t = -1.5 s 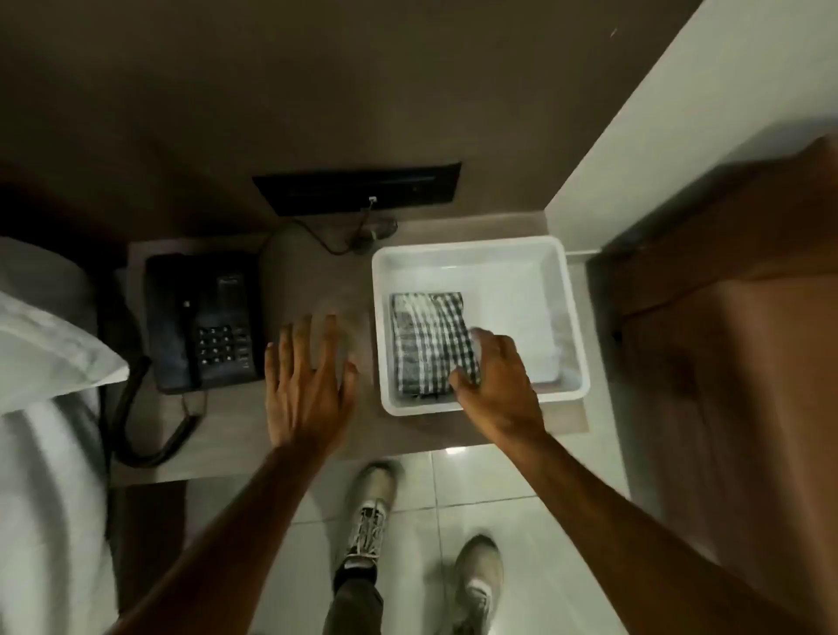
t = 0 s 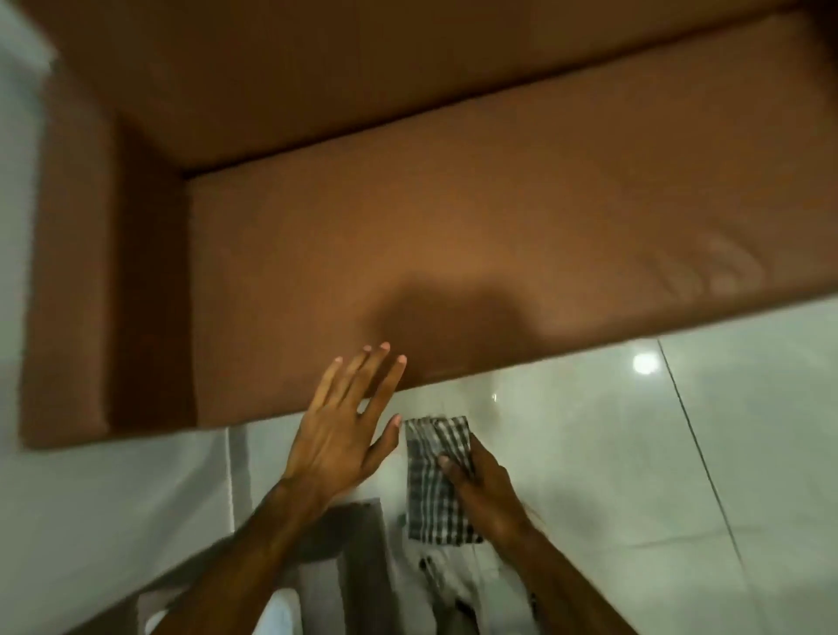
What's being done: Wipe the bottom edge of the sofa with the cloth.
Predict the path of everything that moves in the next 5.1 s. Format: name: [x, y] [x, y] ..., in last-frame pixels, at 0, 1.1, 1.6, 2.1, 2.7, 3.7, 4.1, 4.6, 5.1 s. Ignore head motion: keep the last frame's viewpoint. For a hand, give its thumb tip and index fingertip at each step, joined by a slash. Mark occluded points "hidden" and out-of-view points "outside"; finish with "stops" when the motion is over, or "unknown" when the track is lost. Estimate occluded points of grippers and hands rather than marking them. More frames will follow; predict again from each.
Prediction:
black and white checkered cloth: [441, 481] [457, 386] [524, 368] [589, 361] [641, 353] [757, 326] [717, 333] [648, 348] [571, 359]
left hand: [400, 409]/[396, 353] [532, 369]/[568, 343] [620, 354]/[660, 328] [671, 343]/[715, 316] [717, 335]/[768, 306] [747, 329]/[800, 297] [751, 328]/[803, 298] [754, 327]/[799, 296] [666, 333]/[707, 302]
right hand: [438, 451]/[450, 430] [467, 381]/[471, 377] [528, 363]/[531, 360] [587, 354]/[595, 357] [649, 343]/[649, 351] [748, 320]/[751, 319] [704, 327]/[711, 327] [641, 343]/[646, 344] [570, 356]/[573, 356]

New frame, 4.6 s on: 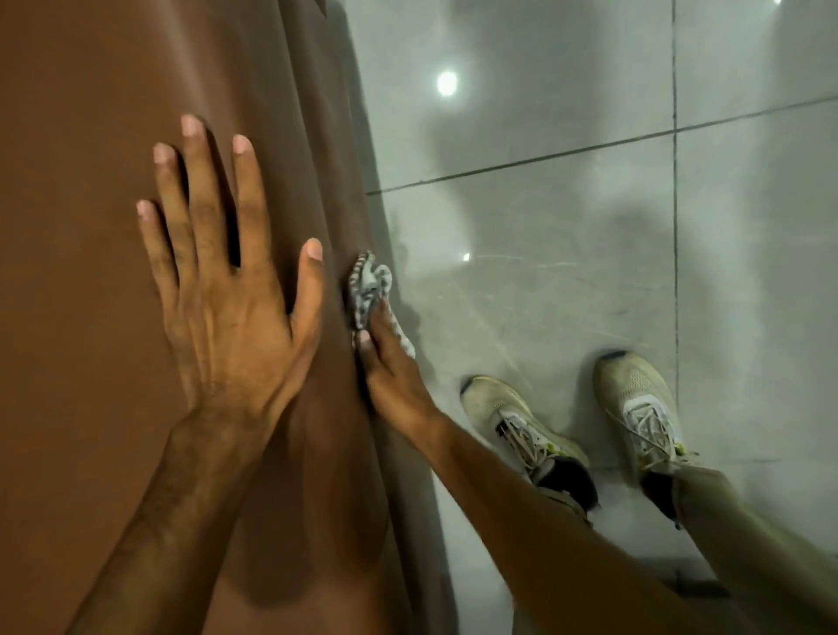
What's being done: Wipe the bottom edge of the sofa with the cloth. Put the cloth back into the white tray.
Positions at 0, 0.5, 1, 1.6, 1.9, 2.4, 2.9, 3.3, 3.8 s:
black and white checkered cloth: [375, 302] [389, 417] [422, 535] [448, 603] outside outside outside outside outside
left hand: [297, 235]/[217, 141] [316, 394]/[243, 332] [344, 503]/[282, 458] [332, 569]/[261, 532] outside outside outside outside outside
right hand: [361, 328]/[370, 293] [382, 434]/[388, 398] [418, 535]/[418, 504] [426, 592]/[428, 570] outside outside outside outside outside

